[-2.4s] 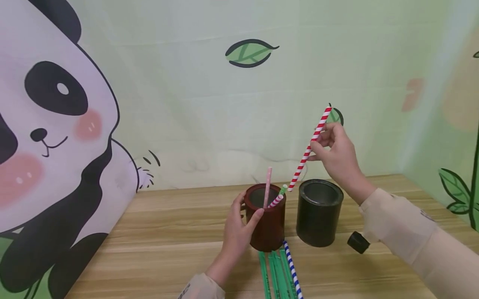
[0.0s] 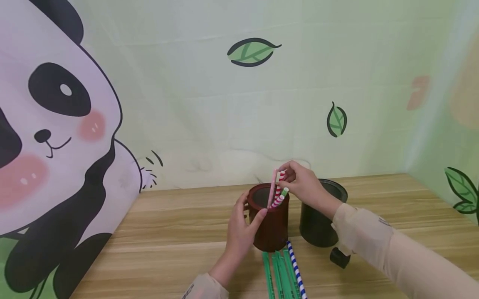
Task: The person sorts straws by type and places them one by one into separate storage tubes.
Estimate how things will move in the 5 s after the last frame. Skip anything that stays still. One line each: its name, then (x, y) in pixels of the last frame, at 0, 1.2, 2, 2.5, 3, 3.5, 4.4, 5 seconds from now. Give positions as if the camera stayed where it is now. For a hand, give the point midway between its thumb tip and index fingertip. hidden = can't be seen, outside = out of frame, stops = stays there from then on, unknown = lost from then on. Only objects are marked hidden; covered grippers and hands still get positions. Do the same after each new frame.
right hand: (274, 175) (295, 191) (293, 217) (291, 225) (289, 234) (288, 245) (288, 255) (287, 254)

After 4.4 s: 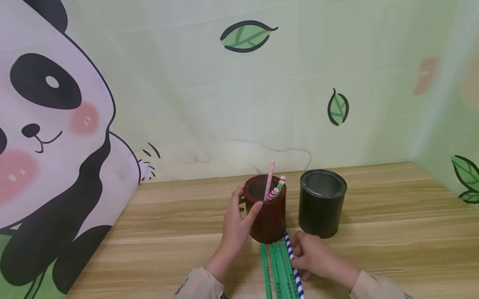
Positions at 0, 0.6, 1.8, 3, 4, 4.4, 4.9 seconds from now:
blue and white striped straw: (294, 267) (296, 267) (309, 258) (323, 229) (321, 145) (302, 141) (288, 152)
right hand: (285, 247) (284, 246) (290, 232) (303, 190) (315, 130) (299, 128) (284, 140)

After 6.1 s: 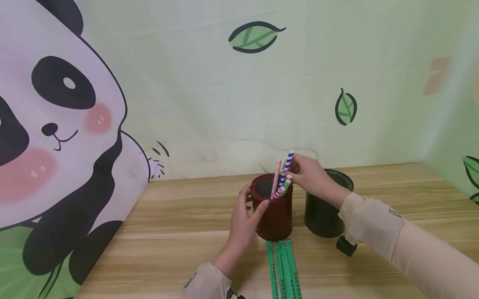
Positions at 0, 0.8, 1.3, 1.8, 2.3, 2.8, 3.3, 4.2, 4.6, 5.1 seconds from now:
blue and white striped straw: (286, 170) (287, 178) (285, 182) stops
left hand: (256, 187) (258, 187) (258, 186) (268, 189) (279, 226) (273, 252) (270, 263) (270, 259) (266, 257) (264, 256)
right hand: (279, 170) (284, 172) (296, 170) (308, 167) (321, 170) (323, 174) (323, 178) stops

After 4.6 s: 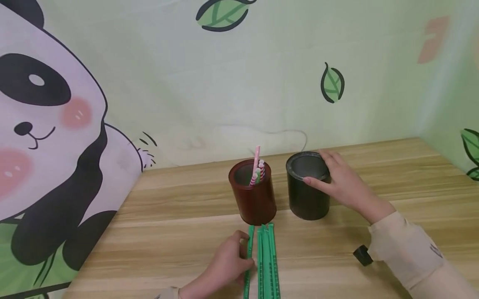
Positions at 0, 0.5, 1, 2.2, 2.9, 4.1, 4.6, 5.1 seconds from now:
green wrapped straw: (249, 263) (246, 263) (257, 251) (277, 127) (302, 147) (324, 171) stops
left hand: (248, 242) (245, 241) (255, 234) (269, 119) (294, 140) (308, 169) (294, 194) (269, 224)

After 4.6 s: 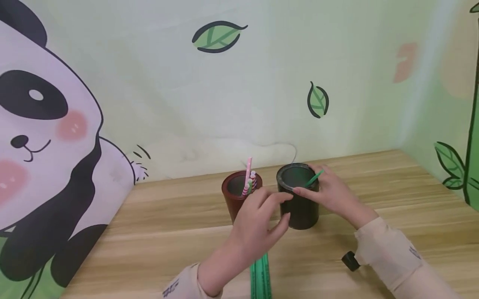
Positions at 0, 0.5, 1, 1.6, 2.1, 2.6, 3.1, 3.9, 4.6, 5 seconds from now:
green wrapped straw: (254, 273) (254, 273) (254, 273) (255, 270) (253, 272) (248, 271) (246, 263) (261, 250) (267, 199) (263, 159)
left hand: (284, 201) (261, 231) (246, 250) (251, 254) (251, 254) (247, 254) (245, 245) (258, 226) (261, 176) (255, 141)

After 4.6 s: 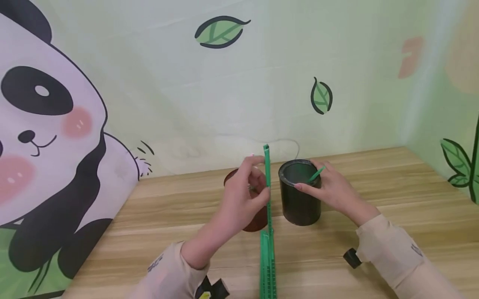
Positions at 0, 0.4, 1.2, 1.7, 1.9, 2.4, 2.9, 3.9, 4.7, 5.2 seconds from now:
green wrapped straw: (269, 195) (265, 155) (287, 143) (291, 155) (292, 159) (296, 168) (302, 174) stops
left hand: (263, 172) (257, 138) (279, 130) (283, 147) (285, 152) (291, 163) (293, 169) (283, 192) (259, 215) (254, 234)

